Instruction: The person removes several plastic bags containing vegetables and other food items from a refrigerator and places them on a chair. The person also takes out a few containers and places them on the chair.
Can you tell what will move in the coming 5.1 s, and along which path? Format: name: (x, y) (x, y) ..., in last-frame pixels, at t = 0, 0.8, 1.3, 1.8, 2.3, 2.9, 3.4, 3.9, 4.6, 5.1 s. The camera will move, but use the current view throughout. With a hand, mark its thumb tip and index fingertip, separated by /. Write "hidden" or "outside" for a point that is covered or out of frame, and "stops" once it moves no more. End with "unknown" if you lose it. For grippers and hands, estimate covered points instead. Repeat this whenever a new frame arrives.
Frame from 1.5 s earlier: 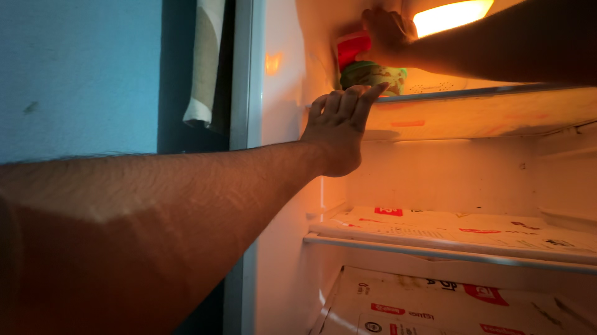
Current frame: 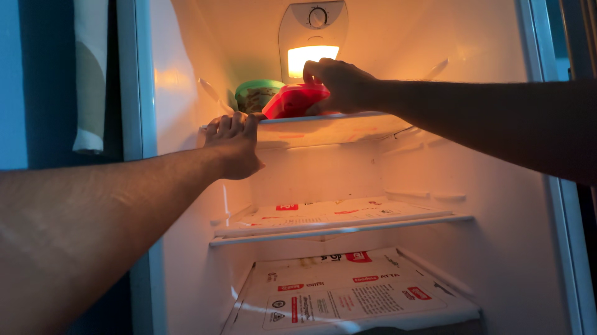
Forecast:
red plastic container: (297, 100) (304, 112) stops
round food container with green lid: (258, 98) (258, 98) (250, 103) (249, 103) (246, 98) (237, 98) (247, 93) (256, 81) (234, 76) (261, 105)
left hand: (263, 167)/(256, 115) (255, 164)/(250, 119) (244, 163)/(248, 118) (241, 165)/(245, 117) (246, 166)/(246, 114) (247, 167)/(246, 118) (258, 171)/(256, 119) (265, 152)/(261, 126) (217, 84)/(249, 53) (249, 89)/(282, 53)
right hand: (309, 115)/(312, 84) (273, 85)/(281, 83) (251, 104)/(246, 85) (257, 97)/(251, 88) (255, 92)/(248, 78) (245, 122)/(231, 78) (262, 116)/(253, 70) (275, 107)/(265, 50) (274, 117)/(250, 33) (305, 61)/(295, 18)

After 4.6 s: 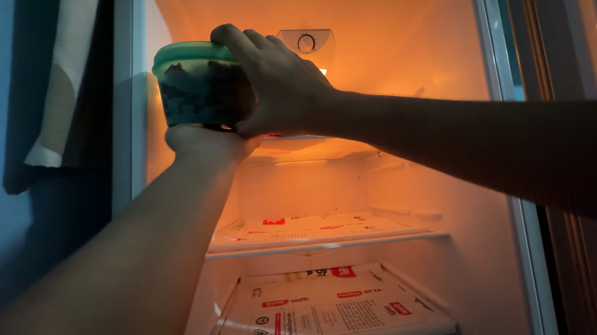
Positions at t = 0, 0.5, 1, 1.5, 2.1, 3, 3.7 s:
round food container with green lid: (205, 87) (231, 117) (270, 153) (290, 261) outside hidden hidden
left hand: (191, 93)/(225, 64) (221, 101)/(256, 68) (240, 146)/(276, 107) (196, 289)/(257, 241) outside unknown
right hand: (246, 129)/(222, 47) (266, 78)/(265, 36) (344, 115)/(298, 173) (370, 208)/(346, 280) outside unknown

